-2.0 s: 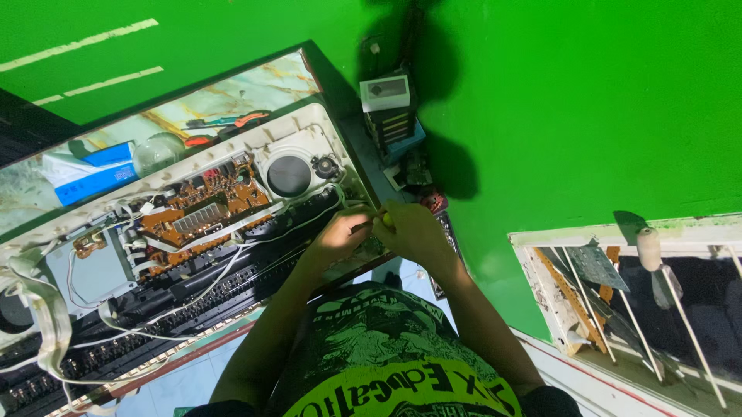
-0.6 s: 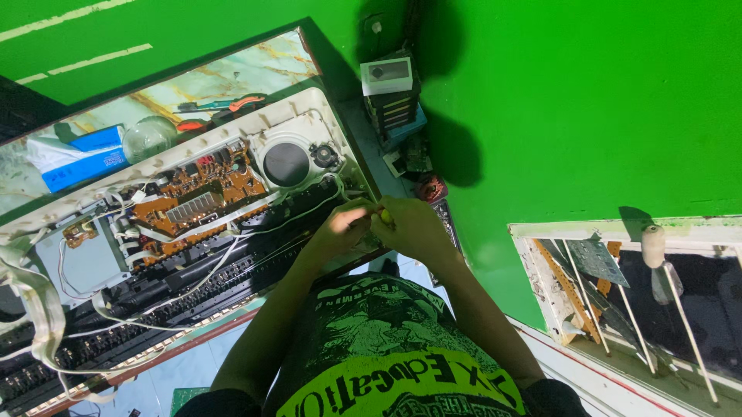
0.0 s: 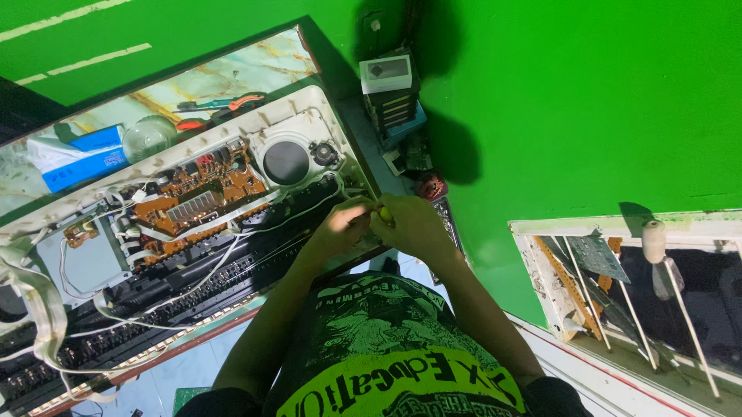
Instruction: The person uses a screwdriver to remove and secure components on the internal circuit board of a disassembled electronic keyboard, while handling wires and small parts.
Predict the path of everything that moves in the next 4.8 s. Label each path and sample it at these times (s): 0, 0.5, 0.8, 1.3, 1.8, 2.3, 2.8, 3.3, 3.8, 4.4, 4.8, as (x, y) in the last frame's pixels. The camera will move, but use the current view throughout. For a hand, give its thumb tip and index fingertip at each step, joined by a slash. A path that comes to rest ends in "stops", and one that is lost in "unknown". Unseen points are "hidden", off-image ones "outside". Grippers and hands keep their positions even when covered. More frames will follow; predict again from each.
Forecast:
left hand: (368, 222)/(375, 215) (370, 219)/(378, 210) (366, 223)/(375, 216) (367, 224)/(373, 220) (368, 227)/(377, 214) (371, 227)/(383, 213) (358, 211)/(360, 209) (374, 234)/(381, 226) (380, 244)/(385, 234) (366, 226)/(373, 219) (363, 230)/(366, 213)
right hand: (372, 217)/(382, 209) (373, 218)/(381, 210) (373, 219)/(382, 211) (370, 223)/(379, 216) (370, 222)/(379, 214) (373, 225)/(383, 213) (402, 228)/(381, 221) (385, 228)/(383, 220) (368, 243)/(380, 229) (364, 225)/(368, 213) (363, 219)/(374, 215)

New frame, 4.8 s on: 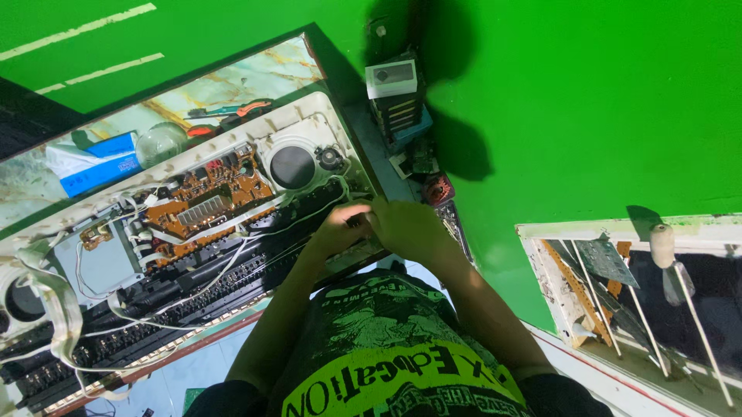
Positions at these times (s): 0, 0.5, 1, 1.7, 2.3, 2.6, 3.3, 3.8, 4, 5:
left hand: (370, 230)/(373, 213) (374, 227)/(374, 218) (373, 227)/(370, 220) (374, 224)/(374, 219) (385, 237)/(377, 212) (381, 234)/(376, 216) (384, 243)/(377, 221) (377, 231)/(374, 221) (374, 233)/(373, 221) (384, 236)/(376, 211)
right hand: (370, 218)/(381, 215) (381, 229)/(378, 213) (374, 214)/(374, 196) (379, 224)/(381, 206) (368, 226)/(370, 206) (369, 234)/(365, 216) (367, 240)/(377, 218) (373, 229)/(377, 203) (373, 232)/(369, 203) (368, 227)/(355, 202)

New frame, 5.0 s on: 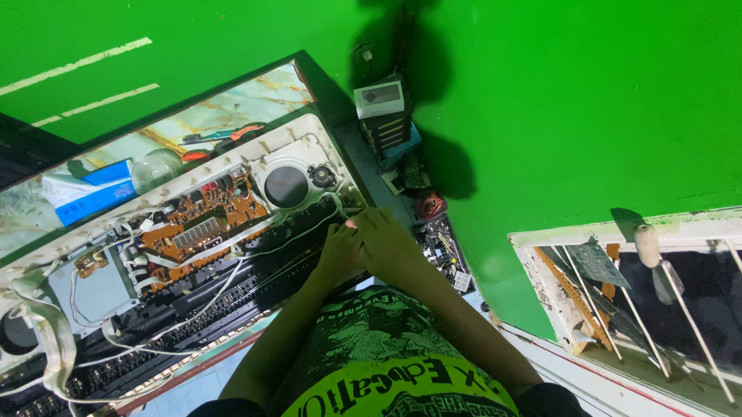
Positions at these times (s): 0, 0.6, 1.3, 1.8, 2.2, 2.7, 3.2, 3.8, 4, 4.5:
red screwdriver with yellow cap: hidden (354, 244) (361, 234) (335, 230) (287, 255) (256, 293) hidden hidden hidden hidden
clear plastic cup: (158, 169) (158, 169) (158, 169) (158, 169) (158, 169) (158, 169) (158, 169) (158, 169) (158, 169) (187, 159)
left hand: (378, 253)/(370, 228) (366, 237)/(374, 231) (368, 239)/(373, 229) (325, 233)/(328, 236) (296, 259)/(301, 258) (279, 266)/(282, 262) (237, 236)/(245, 239) (174, 174)/(174, 175) (164, 166)/(162, 163) (195, 178)/(190, 180)
right hand: (361, 245)/(348, 220) (339, 255)/(357, 228) (352, 242)/(364, 203) (369, 225)/(373, 207) (325, 244)/(324, 229) (299, 265)/(290, 256) (242, 243)/(239, 234) (196, 164)/(199, 163) (196, 141)/(201, 138) (204, 165)/(207, 162)

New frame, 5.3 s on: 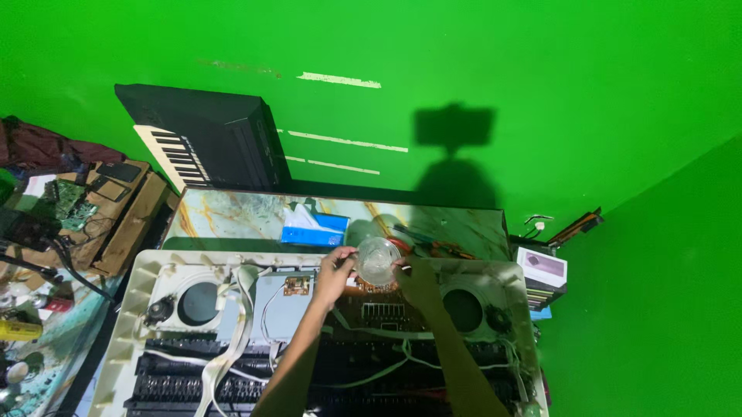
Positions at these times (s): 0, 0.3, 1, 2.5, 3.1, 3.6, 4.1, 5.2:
clear plastic cup: (377, 261) (375, 304) (374, 334) (368, 240) (364, 241) stops
left hand: (354, 258)/(357, 250) (347, 298)/(354, 289) (345, 325)/(350, 315) (349, 242)/(346, 233) (346, 244)/(346, 237) (342, 255)/(339, 249) (343, 253)/(343, 245) (366, 349)/(368, 340)
right hand: (394, 267)/(393, 267) (398, 310)/(399, 305) (394, 337)/(391, 324) (385, 239)/(385, 228) (382, 249)/(378, 240) (378, 252)/(377, 242) (380, 253)/(377, 242) (421, 355)/(426, 339)

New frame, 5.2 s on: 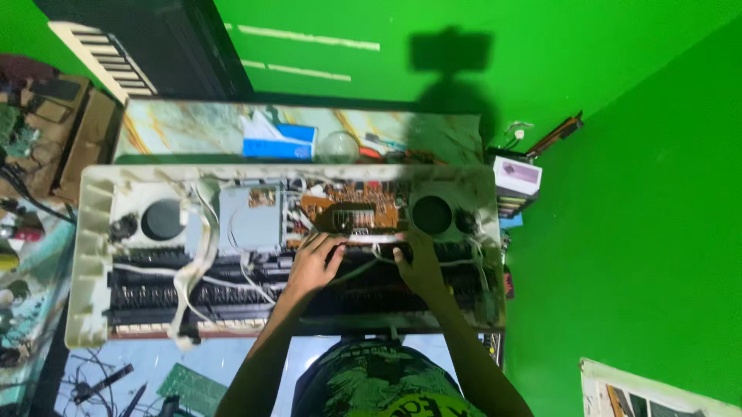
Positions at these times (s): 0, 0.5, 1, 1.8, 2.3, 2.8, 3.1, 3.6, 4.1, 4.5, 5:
red screwdriver with yellow cap: hidden (393, 292) (406, 286) (426, 304) (489, 331) (492, 302) (485, 288) (480, 282) (463, 272) (462, 261) (424, 241)
small green circuit board: (490, 308) (490, 308) (490, 308) (490, 308) (490, 308) (490, 308) (490, 308) (480, 307) (464, 299) (436, 286) (388, 268)
left hand: (341, 248)/(342, 240) (373, 306)/(374, 290) (388, 303)/(392, 287) (403, 302)/(408, 292) (445, 293)/(447, 287) (457, 306)/(451, 287) (455, 300)/(451, 290) (449, 294)/(446, 289) (442, 284)/(440, 278) (423, 276)/(427, 268) (377, 260)/(374, 249)
right hand: (396, 251)/(400, 236) (411, 308)/(409, 291) (404, 309)/(403, 288) (426, 319)/(429, 297) (476, 322)/(486, 317) (481, 309)/(492, 302) (491, 307)/(490, 289) (501, 304)/(496, 293) (467, 307)/(465, 283) (436, 278)/(446, 279) (398, 265)/(403, 261)

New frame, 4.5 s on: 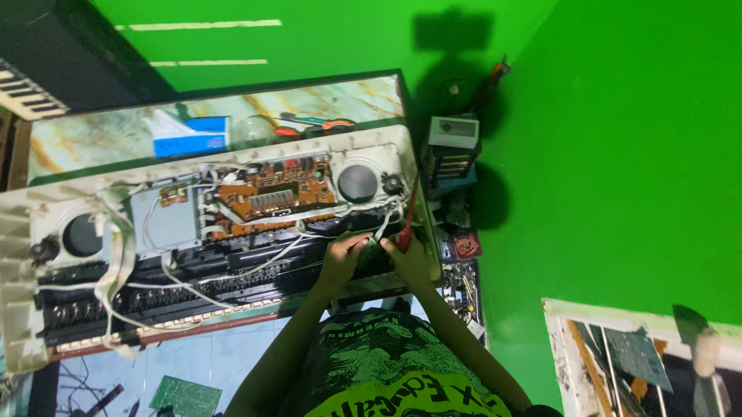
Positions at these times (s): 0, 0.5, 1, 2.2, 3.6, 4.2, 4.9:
red screwdriver with yellow cap: (408, 222) (366, 209) (324, 187) (306, 204) (305, 239) (350, 242) (422, 264)
small green circuit board: (371, 248) (325, 237) (285, 217) (282, 216) (276, 230) stops
left hand: (365, 242)/(369, 234) (321, 234)/(318, 224) (284, 231)/(273, 211) (281, 224)/(272, 216) (295, 246)/(294, 239) (341, 253)/(341, 250) (405, 271)/(403, 263)
right hand: (384, 243)/(396, 243) (343, 236)/(349, 231) (311, 215)/(322, 213) (305, 228)/(316, 224) (305, 267)/(319, 266) (352, 270)/(361, 267) (428, 286)/(424, 284)

